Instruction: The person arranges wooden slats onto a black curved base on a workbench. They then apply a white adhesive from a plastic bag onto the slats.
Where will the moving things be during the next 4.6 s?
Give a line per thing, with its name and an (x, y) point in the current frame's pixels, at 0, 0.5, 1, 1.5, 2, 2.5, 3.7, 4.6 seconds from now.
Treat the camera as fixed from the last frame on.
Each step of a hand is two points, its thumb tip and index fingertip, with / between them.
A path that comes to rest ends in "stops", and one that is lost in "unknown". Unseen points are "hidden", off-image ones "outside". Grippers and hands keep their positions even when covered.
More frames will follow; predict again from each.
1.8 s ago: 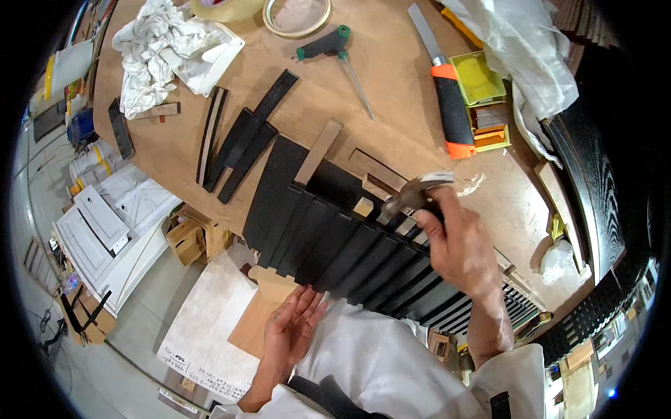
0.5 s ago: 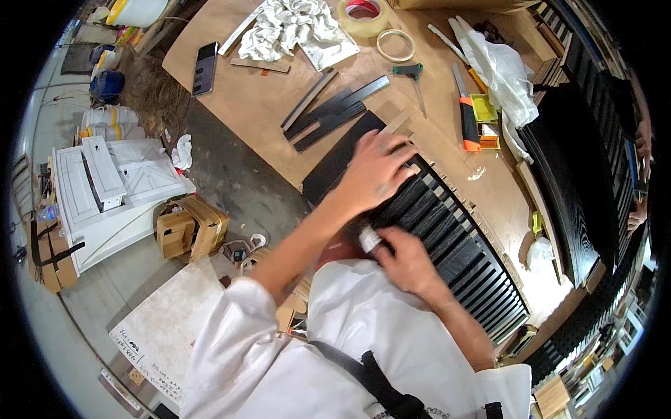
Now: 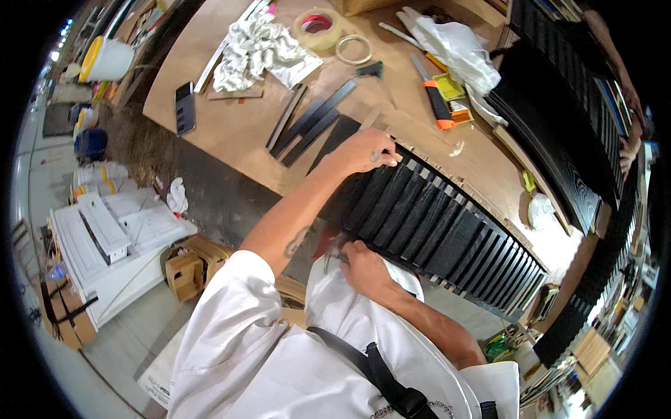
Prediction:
claw hammer with black handle: (342, 256) (343, 256) (498, 287) (529, 285) (525, 294) stops
long black slatted panel: (440, 230) (440, 230) (440, 230) (440, 230) (442, 224) (480, 275) (508, 397) (560, 395)
left hand: (393, 165)/(389, 159) (390, 161)/(387, 155) (439, 201)/(441, 182) (440, 187)/(435, 169) (314, 144)/(292, 144) (265, 147)/(296, 131) (596, 327)/(593, 324) (561, 373)/(568, 360)
right hand: (341, 268)/(347, 254) (343, 264)/(350, 252) (492, 288)/(498, 287) (529, 288)/(532, 287) (508, 275)/(512, 277) (535, 354)/(544, 350) outside outside

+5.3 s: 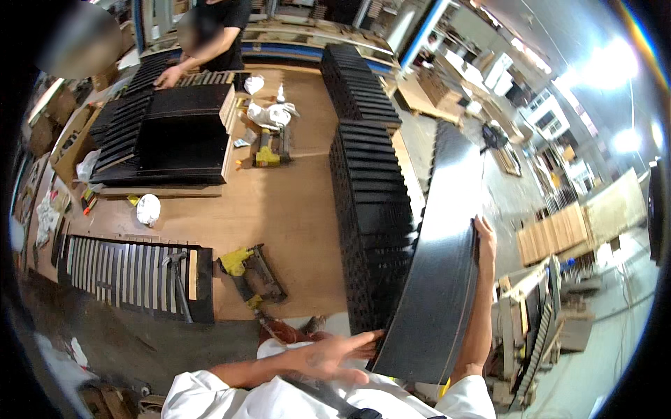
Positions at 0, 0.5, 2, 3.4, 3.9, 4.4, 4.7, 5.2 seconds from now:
long black slatted panel: (440, 257) (392, 216) (382, 234) (378, 240) (376, 245) (388, 200) stops
left hand: (367, 378)/(384, 330) (397, 344)/(393, 331) (393, 346)/(364, 320) (378, 345)/(367, 336) (371, 347)/(366, 343) (314, 391)/(305, 380) (214, 415)/outside (175, 402)/(179, 402)
right hand: (477, 218)/(470, 213) (416, 184)/(409, 180) (444, 297)/(423, 286) (427, 326)/(431, 312) (426, 325)/(429, 316) (374, 360)/(377, 364) (319, 357)/(320, 357) (192, 307)/(196, 288)

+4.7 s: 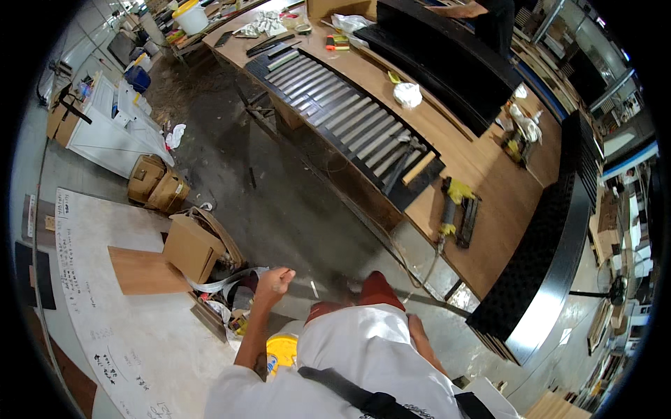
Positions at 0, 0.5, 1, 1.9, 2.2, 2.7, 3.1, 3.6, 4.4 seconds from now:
claw hammer with black handle: (398, 161) (405, 159) (365, 63) (364, 75) stops
brown wooden slat: (283, 49) (283, 49) (283, 49) (283, 49) (288, 51) (290, 55) (288, 71) stops
black and brown wooden slat: hidden (264, 44) (264, 44) (264, 44) (267, 44) (281, 43) (282, 46) (272, 44) (271, 50)
black wooden slat: hidden (280, 42) (280, 42) (280, 42) (280, 42) (282, 38) (272, 39) (256, 38) (256, 38)
left hand: (296, 275)/(288, 279) (255, 234)/(255, 237) (236, 200)/(238, 207) (255, 53)/(255, 51) (263, 48)/(262, 47) (277, 50)/(276, 47) (273, 51)/(275, 48) (263, 49)/(262, 51) (272, 51)/(273, 55)
right hand: (404, 316)/(404, 318) (389, 186)/(406, 178) (376, 79)/(378, 81) (280, 56)/(287, 52) (282, 55)/(299, 51) (281, 62)/(288, 64) (276, 83)/(283, 81) (270, 85)/(282, 74) (277, 84)/(283, 80)

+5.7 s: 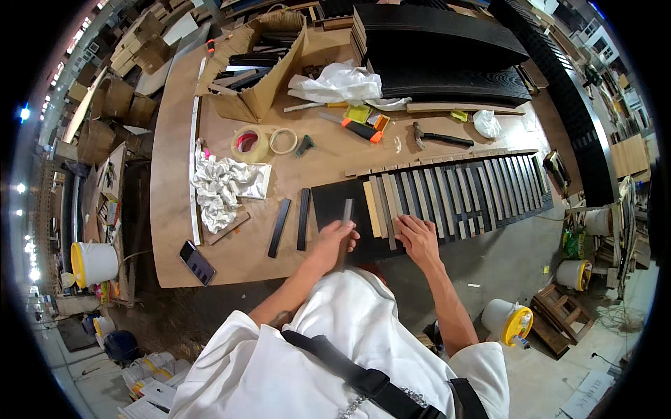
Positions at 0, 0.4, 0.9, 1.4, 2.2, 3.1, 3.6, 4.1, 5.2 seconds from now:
black and brown wooden slat: (345, 230) (368, 216) (404, 202) (408, 200) (410, 199) (410, 199) (410, 199) (410, 199) hidden
black wooden slat: (303, 219) (303, 219) (304, 210) (335, 220) (417, 199) (419, 197) (419, 197) (419, 197) hidden
black wooden slat: (279, 227) (279, 227) (279, 227) (279, 227) (280, 220) (414, 201) (429, 191) (424, 190) hidden
left hand: (350, 224)/(353, 229) (368, 210)/(366, 206) (312, 219)/(301, 211) (332, 229)/(336, 224) (283, 239)/(275, 233) (408, 228)/(408, 224) (336, 225)/(342, 224) (275, 195)/(285, 194) (267, 201)/(274, 197)
right hand: (400, 235)/(399, 220) (392, 246)/(397, 228) (407, 234)/(414, 224) (408, 224)/(412, 218) (418, 223)/(420, 220) (412, 241)/(417, 226) (426, 220)/(429, 212) (434, 220)/(436, 213) (255, 84)/(248, 48)

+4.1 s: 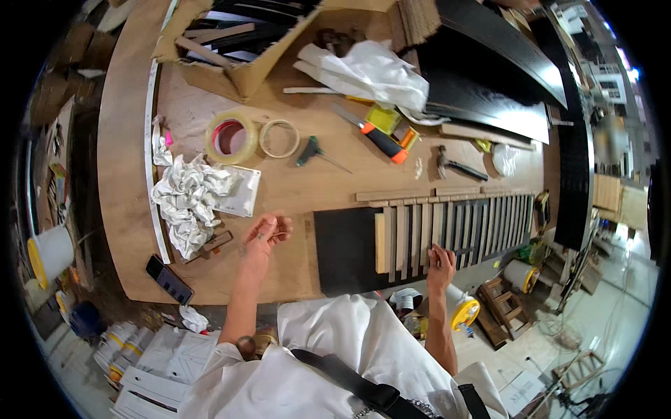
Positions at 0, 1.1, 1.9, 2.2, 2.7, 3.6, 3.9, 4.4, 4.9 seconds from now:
bundle of black and brown slats: hidden (238, 19) (232, 16) outside (516, 226) (479, 229) (476, 220) (485, 224) (499, 231)
left hand: (271, 219)/(282, 216) (257, 217)/(264, 212) (257, 235)/(269, 236) (265, 235)/(276, 228) (488, 247)/(493, 200) (485, 230)/(469, 229) (481, 225)/(452, 221) (485, 222)/(469, 225) (443, 214)/(442, 216)
right hand: (432, 252)/(435, 246) (252, 41)/outside (253, 30)/outside outside (481, 241)/(512, 211) (467, 249)/(474, 233) (472, 242)/(475, 226) (493, 232)/(492, 225) (478, 246)/(482, 235)

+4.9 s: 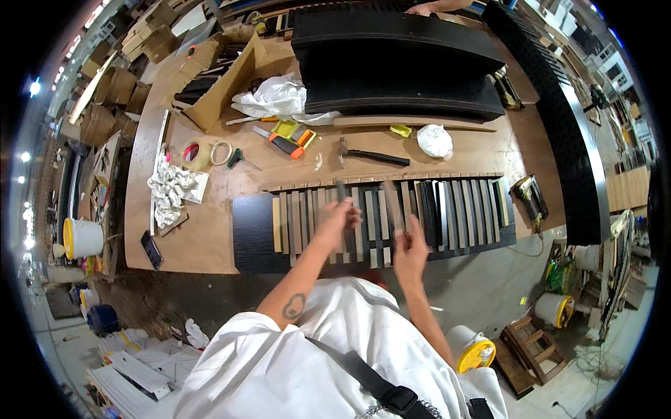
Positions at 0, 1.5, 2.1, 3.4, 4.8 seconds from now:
left hand: (349, 200)/(354, 205) (329, 202)/(337, 206) (319, 206)/(327, 209) (312, 212)/(320, 216) (292, 217)/(301, 221)
right hand: (400, 232)/(408, 220) (367, 252)/(372, 245) (366, 252)/(375, 242) (424, 234)/(428, 228) (422, 231)/(430, 227)

